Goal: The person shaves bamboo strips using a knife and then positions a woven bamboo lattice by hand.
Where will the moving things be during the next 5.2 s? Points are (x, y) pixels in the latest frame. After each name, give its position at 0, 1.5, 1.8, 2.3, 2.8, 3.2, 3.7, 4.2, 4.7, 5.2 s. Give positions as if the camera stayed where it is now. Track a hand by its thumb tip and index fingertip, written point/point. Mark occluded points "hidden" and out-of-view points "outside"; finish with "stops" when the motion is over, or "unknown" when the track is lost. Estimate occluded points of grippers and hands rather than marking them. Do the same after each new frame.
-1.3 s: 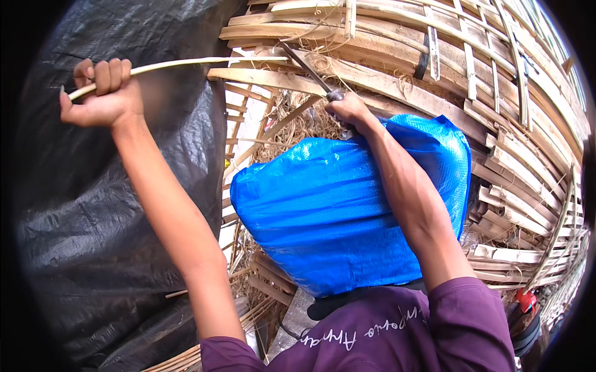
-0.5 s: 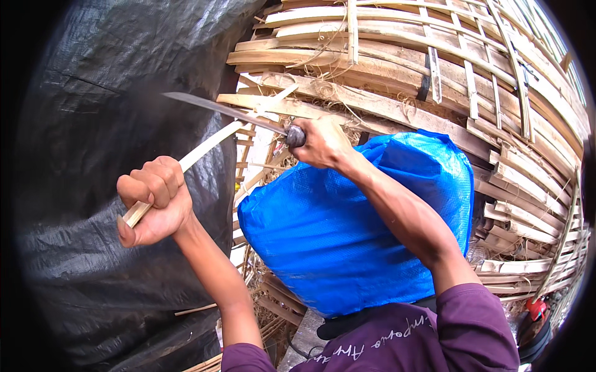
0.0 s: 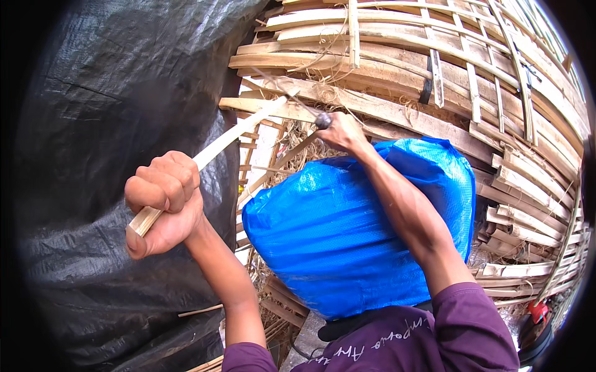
pale bamboo strip: (220, 144) (213, 145) (217, 143) (214, 135) (205, 119) (200, 120) (211, 123) (216, 125) (204, 124) (221, 143)
long knife with dark handle: (298, 102) (236, 115) (269, 99) (248, 102) (269, 98) (300, 105) (271, 99) (279, 96) (302, 100) (202, 136)
left hand: (123, 246)/(158, 208) (110, 247)/(148, 210) (121, 249)/(161, 204) (114, 232)/(145, 195) (87, 194)/(125, 165) (84, 180)/(117, 159) (99, 209)/(132, 185) (111, 212)/(138, 192) (104, 201)/(130, 187) (143, 258)/(163, 220)
right hand: (320, 132)/(322, 128) (293, 142)/(292, 134) (308, 131)/(310, 124) (298, 134)/(297, 127) (310, 133)/(312, 128) (324, 137)/(331, 135) (310, 132)/(313, 130) (309, 128)/(312, 128) (322, 130)/(327, 130) (275, 166)/(276, 155)

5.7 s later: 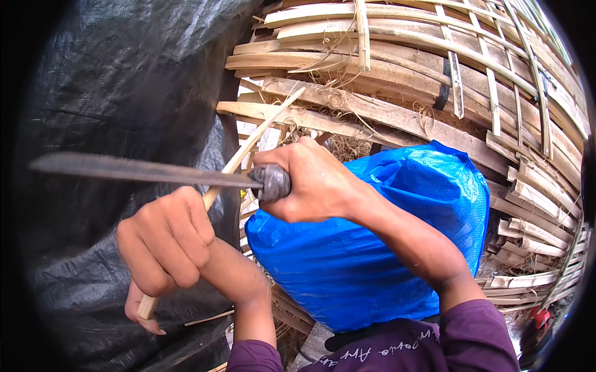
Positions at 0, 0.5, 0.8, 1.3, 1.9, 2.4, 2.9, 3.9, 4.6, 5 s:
pale bamboo strip: (222, 179) (190, 195) (194, 182) (187, 192) (185, 187) (199, 190) (200, 190) (161, 153) (156, 141) (154, 133)
long knife with dark handle: (186, 175) (174, 169) (229, 114) (229, 121) (193, 135) (201, 130) (195, 141) (264, 106) (281, 115) (299, 109)
left hand: (168, 334)/(163, 270) (140, 339)/(141, 289) (130, 324)/(138, 278) (133, 322)/(142, 279) (125, 330)/(133, 284) (143, 335)/(139, 285) (147, 340)/(142, 291) (73, 280)/(87, 237) (59, 233)/(79, 201) (52, 222)/(73, 191)
right hand: (274, 193)/(274, 184) (261, 189)/(264, 179) (281, 153)/(286, 149) (286, 152)/(288, 145) (265, 161)/(267, 151) (269, 156)/(274, 147) (268, 159)/(269, 151) (306, 149)/(307, 145) (310, 152)/(311, 149) (322, 146)/(325, 143)

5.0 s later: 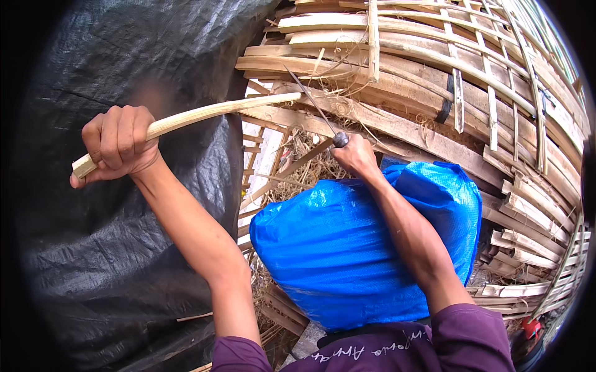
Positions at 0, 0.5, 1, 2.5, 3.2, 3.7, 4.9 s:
pale bamboo strip: (189, 117) (188, 115) (195, 137) (195, 191) (191, 190) (193, 192) (216, 223)
long knife with dark handle: (319, 112) (324, 112) (309, 108) (312, 117) (325, 121) (333, 125) (297, 109)
left hand: (72, 189)/(98, 162) (72, 185)/(101, 156) (87, 227)/(114, 194) (133, 257)/(157, 225) (126, 243)/(152, 218) (134, 228)/(155, 211) (172, 253)/(190, 240)
right hand: (338, 148)/(340, 146) (343, 147)/(346, 146) (329, 141)/(333, 141) (340, 150)/(348, 148) (347, 147)/(353, 145) (351, 151)/(357, 149) (328, 149)/(336, 144)

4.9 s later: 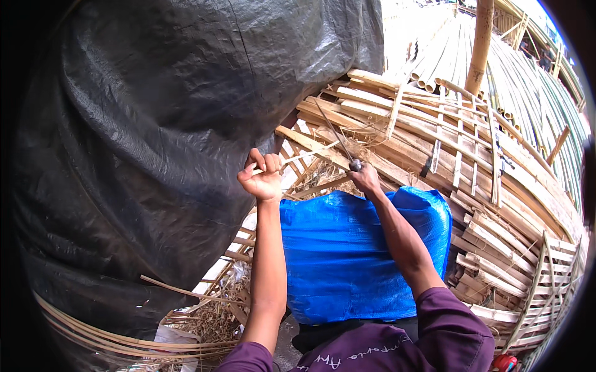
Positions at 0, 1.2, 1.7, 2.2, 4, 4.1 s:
pale bamboo strip: (293, 159) (294, 130) (299, 125) (304, 123) (237, 195) (243, 223)
long knife with dark handle: (340, 141) (350, 156) (330, 143) (341, 148) (350, 159) (349, 156)
left hand: (249, 164)/(261, 168) (235, 117)/(252, 129) (243, 104)/(256, 119) (247, 101)/(262, 116) (140, 261)/(164, 257) (160, 284)/(182, 281)
right hand: (351, 172)/(354, 173) (357, 178)/(361, 180) (339, 173)/(341, 175) (349, 174)/(350, 174) (352, 183)/(357, 187) (350, 179)/(356, 185)

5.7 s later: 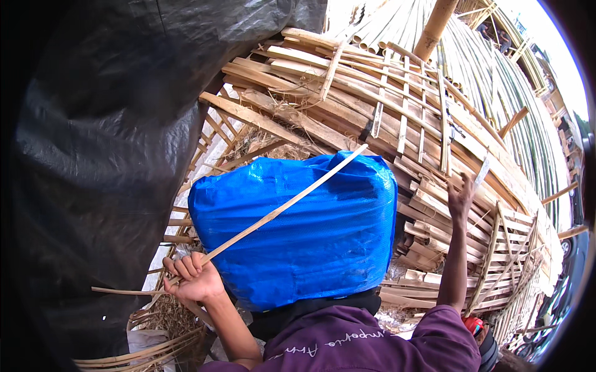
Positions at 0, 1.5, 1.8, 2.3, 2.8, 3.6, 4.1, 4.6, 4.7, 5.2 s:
pale bamboo strip: (272, 216) (356, 92) (356, 91) (356, 93) (356, 94) (355, 95) (355, 93) (356, 90) (355, 92) (352, 94)
long knife with dark handle: (475, 182) (471, 194) stops
left hand: (161, 274)/(175, 274) (267, 244)/(271, 243) stops
right hand: (450, 185)/(462, 175) (351, 112)/(348, 114) (351, 112)/(345, 117) (351, 109)/(341, 115) (352, 109)/(342, 116) (351, 106)/(344, 112) (349, 108)/(342, 113) (346, 110)/(339, 114) (345, 111)/(339, 115) (342, 115)/(335, 118)

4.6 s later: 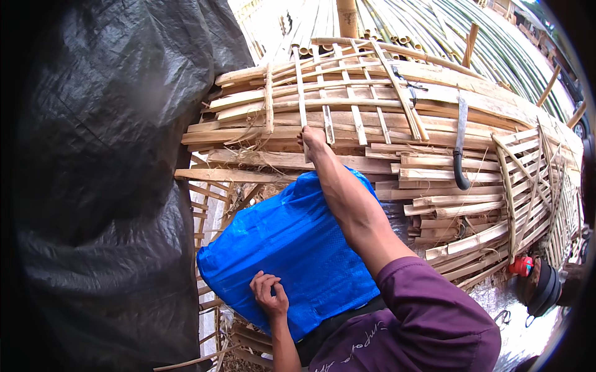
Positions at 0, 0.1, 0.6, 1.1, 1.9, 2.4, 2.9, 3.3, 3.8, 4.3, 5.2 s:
pale bamboo strip: (302, 102) (302, 104) (300, 108) (300, 110) (234, 114) (233, 248) (263, 271) (270, 286) (269, 288) (273, 283) (276, 280)
woven bamboo lattice: (339, 86) (339, 86) (339, 86) (339, 86) (339, 86) (339, 86) (339, 86) (339, 86) (337, 80) (411, 74) (497, 124)
left hand: (275, 282)/(277, 281) (275, 283)/(277, 281) (276, 283)/(277, 281) (276, 283)/(278, 282) (256, 270)/(258, 267) (303, 233)/(291, 225) (302, 257)/(295, 256) (289, 270)/(286, 272) (289, 270)/(285, 271) (287, 270)/(283, 273) (283, 274)/(278, 277)
right hand: (302, 126)/(299, 133) (302, 127)/(298, 133) (300, 132)/(295, 139) (300, 135)/(295, 141) (271, 163)/(269, 168) (322, 223)/(318, 221) (336, 188)/(333, 173) (369, 140)/(370, 127) (374, 129)/(377, 126) (446, 130)/(450, 128) (476, 171)/(486, 161)

